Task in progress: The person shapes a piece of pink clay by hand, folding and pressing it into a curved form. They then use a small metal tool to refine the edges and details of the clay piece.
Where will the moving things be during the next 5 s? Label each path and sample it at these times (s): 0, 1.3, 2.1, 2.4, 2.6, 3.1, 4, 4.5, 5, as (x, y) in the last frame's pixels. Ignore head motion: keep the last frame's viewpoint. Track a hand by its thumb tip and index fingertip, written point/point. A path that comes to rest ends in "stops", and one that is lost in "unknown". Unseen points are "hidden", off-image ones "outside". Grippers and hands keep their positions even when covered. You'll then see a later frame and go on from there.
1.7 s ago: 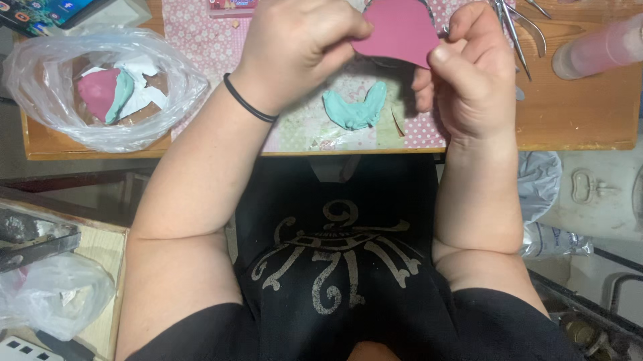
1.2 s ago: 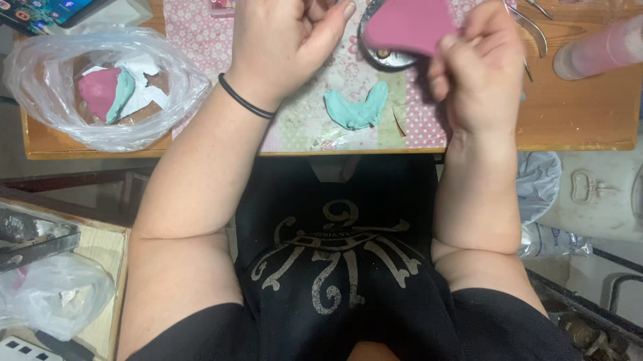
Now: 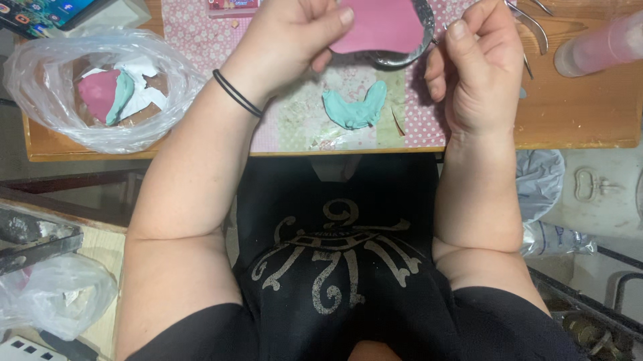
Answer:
pink clay-like sheet: (380, 25) (434, 21) (365, 21) (397, 38) (398, 31) (393, 37) (390, 38) (395, 46) (400, 40)
left hand: (349, 17)/(341, 44) (352, 11)/(337, 26) (329, 2)/(319, 32) (356, 22)/(362, 23) (355, 29)/(357, 35) (340, 8)/(319, 18) (363, 33)/(352, 61) (358, 17)/(353, 26) (347, 11)/(323, 24)
right hand: (453, 21)/(466, 31) (467, 18)/(495, 22) (450, 21)/(473, 28) (469, 19)/(464, 26) (445, 42)/(455, 33) (424, 49)/(451, 42) (452, 22)/(476, 31) (472, 28)/(453, 34) (434, 37)/(461, 32)

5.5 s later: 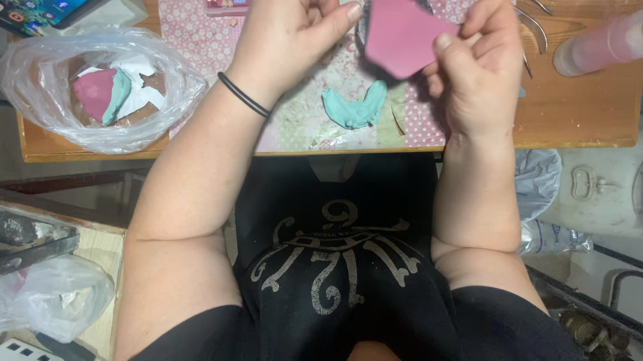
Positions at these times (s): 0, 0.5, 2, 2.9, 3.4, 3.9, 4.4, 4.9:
pink clay-like sheet: (404, 37) (382, 58) (404, 32) (387, 30) (403, 27) (441, 18) (406, 32) (382, 64)
left hand: (357, 9)/(332, 40) (357, 30)/(366, 42) (347, 8)/(323, 9) (359, 27)/(349, 54) (364, 31)/(359, 44) (346, 14)/(343, 3) (343, 3)/(319, 21) (360, 25)/(347, 47)
right hand: (438, 34)/(467, 33) (424, 43)/(454, 41) (437, 51)/(460, 39) (460, 22)/(485, 28) (463, 22)/(457, 30) (478, 19)/(504, 22) (447, 27)/(471, 30) (417, 55)/(450, 47)

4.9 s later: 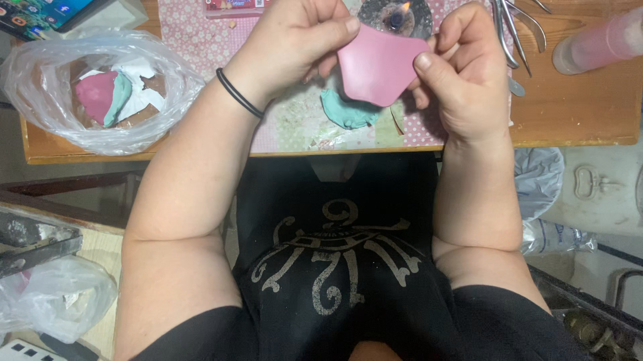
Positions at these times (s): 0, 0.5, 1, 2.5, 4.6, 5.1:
pink clay-like sheet: (380, 64) (376, 36) (403, 23) (384, 32) (414, 14) (394, 9)
left hand: (358, 26)/(345, 47) (343, 6)/(336, 35) (344, 25)/(347, 19) (356, 28)/(346, 50) (377, 23)/(370, 23) unknown
right hand: (415, 55)/(447, 46) (445, 25)/(472, 31) (474, 26)/(469, 33) (448, 20)/(472, 30) (457, 12)/(458, 26) (425, 22)/(426, 30)

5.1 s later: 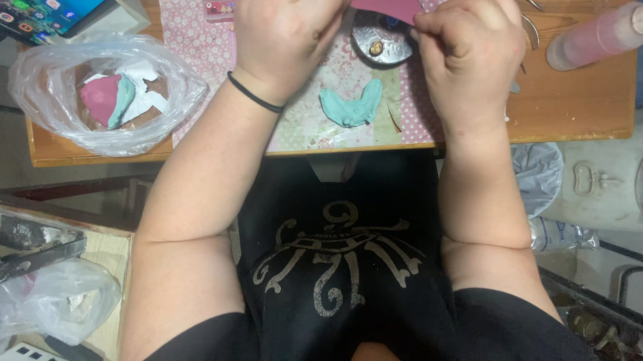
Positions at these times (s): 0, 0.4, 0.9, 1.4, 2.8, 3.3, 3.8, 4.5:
pink clay-like sheet: (388, 7) (385, 16) (407, 11) (380, 17) (406, 16) (402, 9) (381, 12) (385, 8)
right hand: (419, 19)/(420, 27) (419, 37)/(424, 45) (450, 11)/(451, 31) (410, 44)/(415, 50) (447, 18)/(454, 18) (449, 20)/(448, 24) (410, 37)/(418, 37) (425, 29)/(430, 29)

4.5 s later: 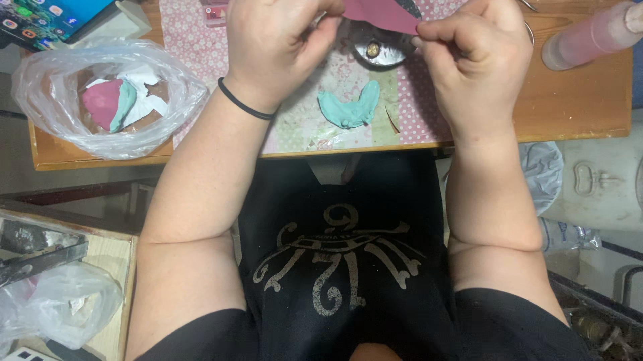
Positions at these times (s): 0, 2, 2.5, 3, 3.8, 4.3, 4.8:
pink clay-like sheet: (380, 12) (423, 16) (390, 18) (381, 28) (401, 16) (422, 15) (368, 68)
left hand: (323, 10)/(333, 13) (366, 19)/(368, 29) unknown
right hand: (420, 32)/(425, 31) (478, 21)/(473, 22) (429, 36)/(429, 36) (417, 19)/(429, 14) (434, 21)/(445, 19) (480, 11)/(473, 23) (412, 63)/(429, 56)

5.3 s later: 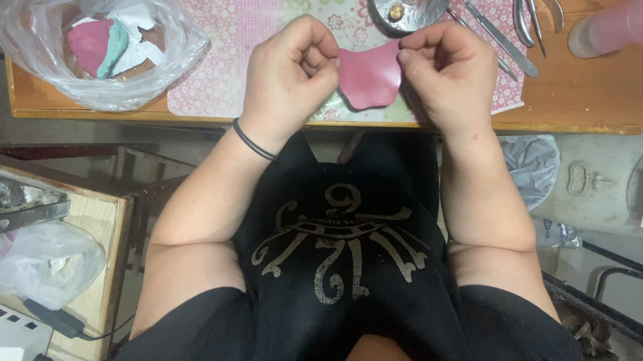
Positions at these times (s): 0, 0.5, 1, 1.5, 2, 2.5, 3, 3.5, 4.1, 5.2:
pink clay-like sheet: (369, 75) (366, 76) (367, 77) (370, 88) (372, 97) (388, 86) (388, 88) (384, 95) (384, 86) (384, 74)
teal U-shaped dental model: (363, 80) (363, 80) (363, 80) (363, 80) (363, 80) (367, 90) (371, 100) (376, 112) (378, 110) (377, 96)
left hand: (326, 67)/(331, 61) (329, 71)/(328, 61) (348, 67)/(331, 67) (348, 78)/(333, 71) (353, 80)/(344, 76) (382, 149)/(385, 87) (372, 93)/(379, 86) (379, 127)/(379, 95) (385, 118)/(375, 94) (379, 103)/(381, 76)
right hand: (404, 53)/(406, 46) (390, 60)/(406, 55) (383, 65)/(402, 45) (379, 71)/(392, 69) (390, 73)/(394, 76) (403, 59)/(407, 70) (399, 131)/(398, 59) (383, 131)/(391, 98) (394, 124)/(398, 97) (388, 107)/(398, 80)

